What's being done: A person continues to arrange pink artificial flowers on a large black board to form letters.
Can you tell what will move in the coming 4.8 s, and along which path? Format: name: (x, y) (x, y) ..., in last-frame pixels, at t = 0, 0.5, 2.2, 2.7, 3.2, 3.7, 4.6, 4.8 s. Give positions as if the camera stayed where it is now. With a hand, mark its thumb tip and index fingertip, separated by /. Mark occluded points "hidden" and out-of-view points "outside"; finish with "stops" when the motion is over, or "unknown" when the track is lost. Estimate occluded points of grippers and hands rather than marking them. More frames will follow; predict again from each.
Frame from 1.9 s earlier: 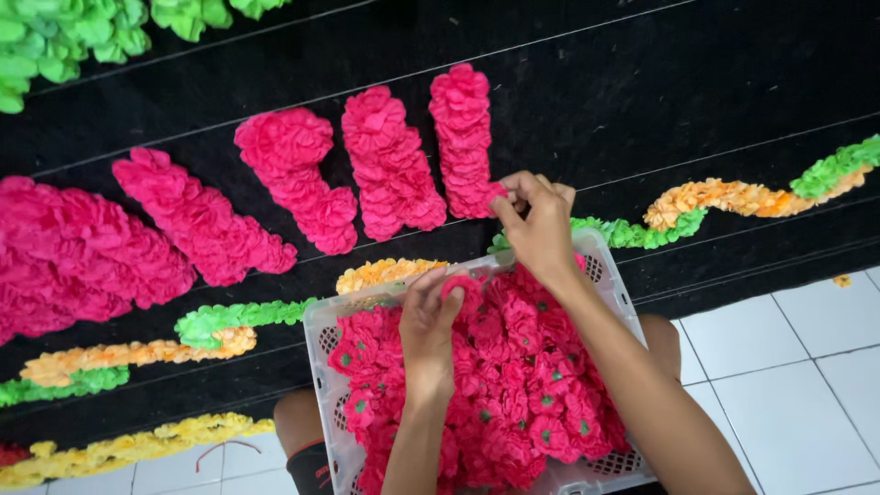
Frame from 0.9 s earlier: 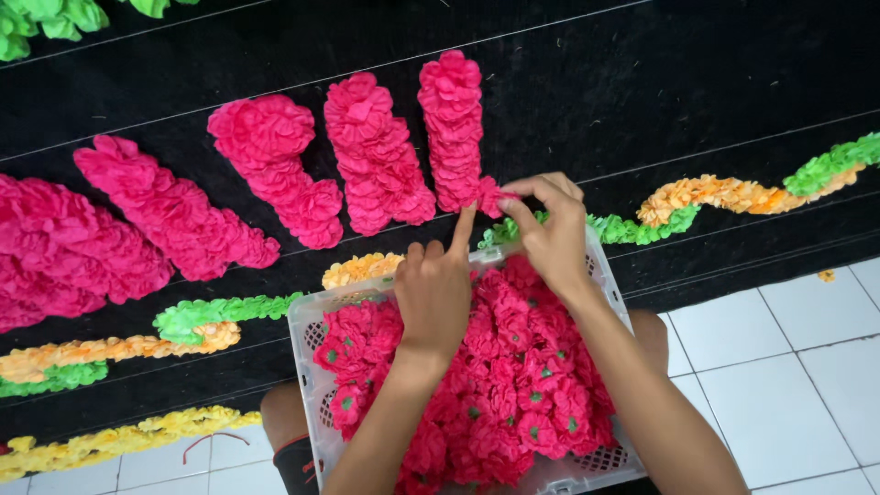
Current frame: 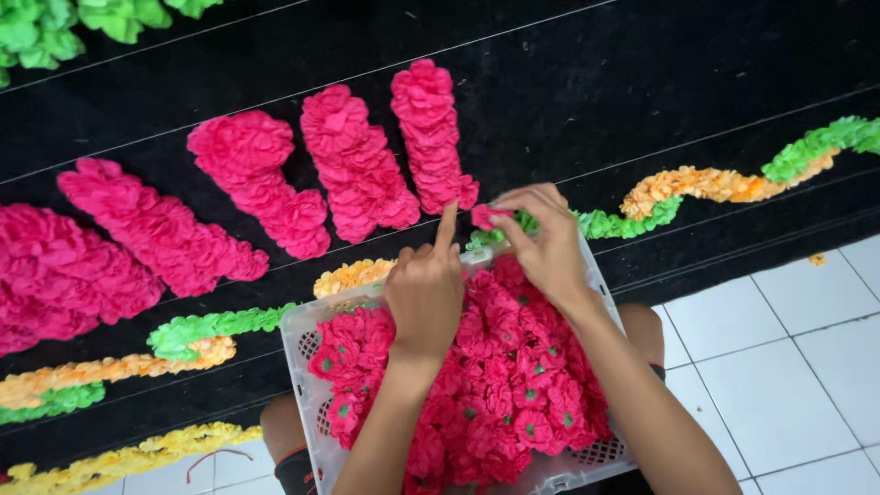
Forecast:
white plastic basket of pink flowers: (457, 375) (457, 375) (457, 375) (525, 347) (583, 384) (545, 357) (560, 364) (560, 364)
pink artificial flower: (487, 216) (466, 184) (474, 200) stops
right hand: (490, 222)/(493, 217) (463, 193)/(474, 186) (675, 323)/(675, 342) (721, 320)/(712, 326) (780, 316)/(768, 306) (619, 327)/(602, 318) (539, 410)/(525, 396) (547, 378)/(541, 370)

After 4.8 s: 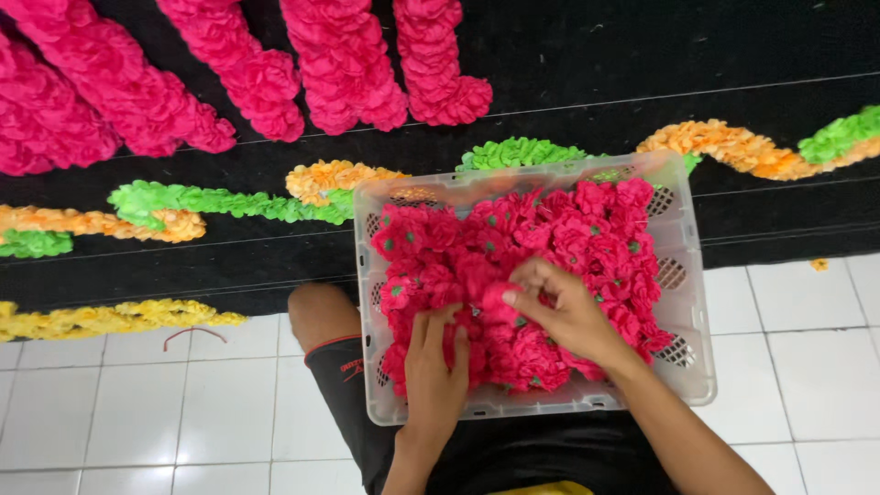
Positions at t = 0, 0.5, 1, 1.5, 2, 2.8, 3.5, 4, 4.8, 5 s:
pink artificial flower: (500, 301) (542, 241) (515, 118) (525, 108) (517, 85) (517, 94) (517, 94) hidden hidden hidden
pink artificial flower: hidden hidden hidden hidden (476, 264) (550, 180) (523, 74) (512, 82) hidden hidden
pink artificial flower: hidden hidden hidden hidden hidden hidden (474, 204) (533, 95) (522, 95) (520, 95)
left hand: (467, 340)/(465, 312) (505, 352)/(500, 335) (528, 343)/(524, 319) (519, 345)/(522, 317) (487, 289)/(492, 252) (464, 239)/(452, 213) (471, 212)/(474, 207) (499, 185)/(524, 123) (499, 174)/(511, 113) (515, 176)/(524, 87)
right hand: (509, 306)/(506, 297) (543, 254)/(549, 237) (518, 122)/(517, 118) (525, 111)/(529, 110) (517, 93)/(539, 88) (541, 195)/(547, 177) (528, 90)/(533, 78) (541, 114)/(550, 109) unknown

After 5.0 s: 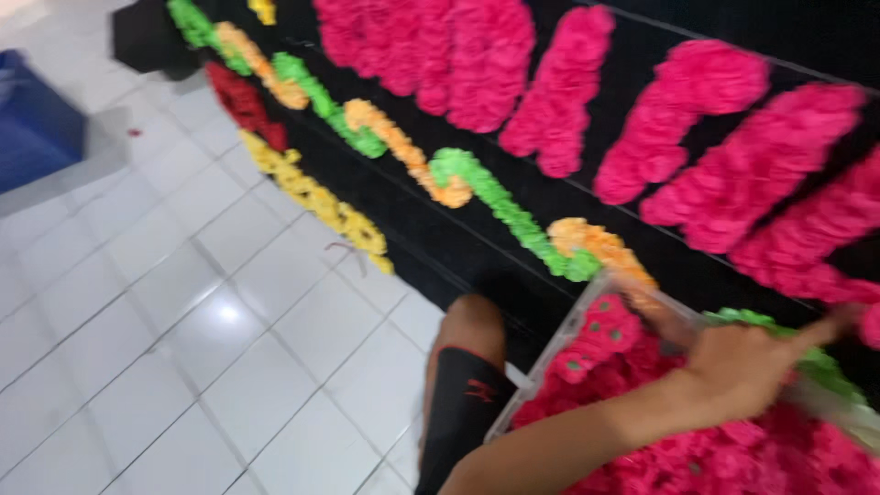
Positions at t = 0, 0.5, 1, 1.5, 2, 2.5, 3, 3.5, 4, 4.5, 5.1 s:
pink artificial flower: (878, 311) (868, 306) (872, 306) (850, 309) outside outside outside hidden hidden hidden hidden
pink artificial flower: hidden hidden hidden hidden (825, 374) (833, 367) outside outside outside outside hidden
pink artificial flower: hidden hidden hidden hidden hidden hidden hidden hidden (795, 362) outside outside
left hand: (783, 363)/(872, 304) (751, 371)/(809, 331) (773, 360)/(841, 324) (773, 356)/(834, 329) (784, 362)/(806, 319) (770, 351)/(792, 328) (794, 340)/(839, 316) (796, 356)/(856, 310) (780, 367)/(773, 296) (796, 351)/(861, 315) (826, 354)/(841, 312)
right hand: (834, 329)/(852, 324) (854, 333)/(871, 331) (861, 319)/outside (846, 327)/(866, 326) (844, 336)/(879, 332) (814, 373)/(822, 363) (875, 335)/(879, 333) (875, 288)/outside (817, 374)/(821, 368) (874, 358)/outside outside

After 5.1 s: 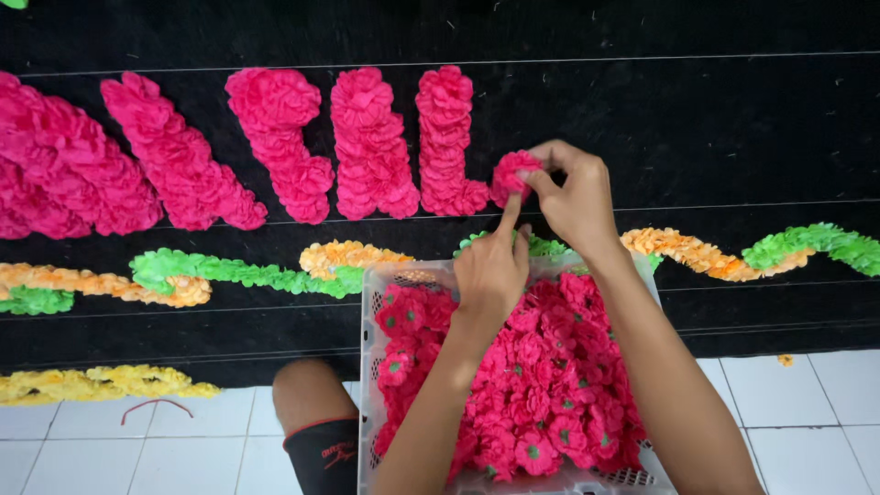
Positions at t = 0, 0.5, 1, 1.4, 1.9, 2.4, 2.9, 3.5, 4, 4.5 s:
pink artificial flower: hidden hidden hidden hidden (532, 350) (525, 273) (546, 206) (521, 151) stops
pink artificial flower: hidden hidden hidden hidden hidden hidden hidden hidden (515, 264) (551, 245)
small bunch of pink artificial flowers: hidden hidden hidden hidden (494, 370) (472, 327) (486, 290) (503, 245) (474, 269) (503, 307)
left hand: (528, 240)/(521, 204) (514, 250)/(518, 199) (527, 384)/(511, 333) (500, 407)/(503, 379) (498, 382)/(479, 332) (490, 350)/(478, 310) (512, 271)/(524, 196) (517, 273)/(514, 196) (504, 285)/(479, 230) (522, 313)/(514, 292)
right hand: (520, 182)/(522, 172) (519, 174)/(534, 176) (552, 296)/(549, 309) (539, 367)/(516, 343) (536, 353)/(534, 347) (525, 288)/(528, 268) (540, 218)/(553, 199) (521, 166)/(527, 157) (520, 268)/(518, 259) (558, 253)/(558, 251)

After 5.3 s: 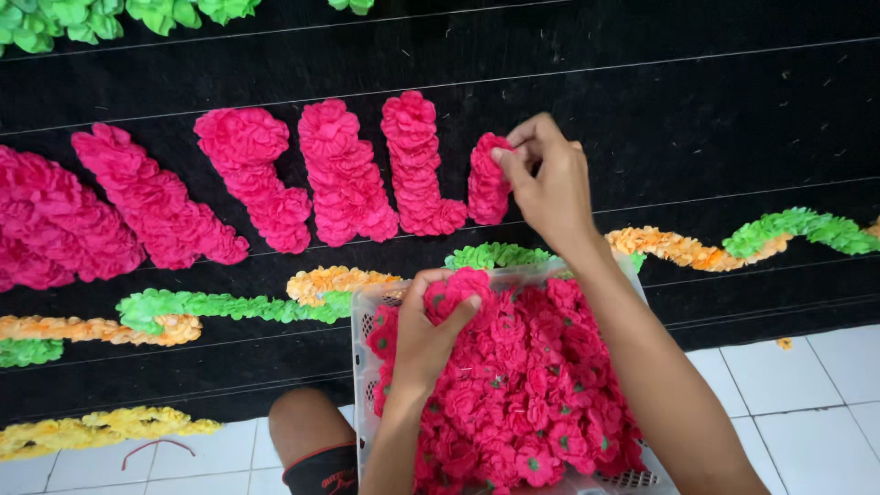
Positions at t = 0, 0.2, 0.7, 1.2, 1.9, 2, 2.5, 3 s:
pink artificial flower: hidden (477, 272) (518, 230) (511, 175) (500, 140) (490, 137) (501, 136) hidden
pink artificial flower: hidden hidden hidden hidden (507, 254) (501, 243) (523, 197) (503, 130)
small bunch of pink artificial flowers: (455, 294) (452, 284) (479, 256) (490, 242) (487, 256) (480, 249) (457, 262) (451, 248)
left hand: (480, 305)/(459, 279) (487, 297)/(463, 264) (510, 257)/(491, 242) (490, 253)/(499, 181) (515, 261)/(480, 177) (507, 262)/(467, 178) (486, 269)/(462, 231) (466, 256)/(441, 229)
right hand: (496, 160)/(506, 153) (496, 219)/(498, 219) (516, 245)/(513, 231) (518, 184)/(517, 179) (501, 151)/(508, 144) (498, 150)/(511, 144) (516, 207)/(519, 189) (503, 143)/(507, 138)

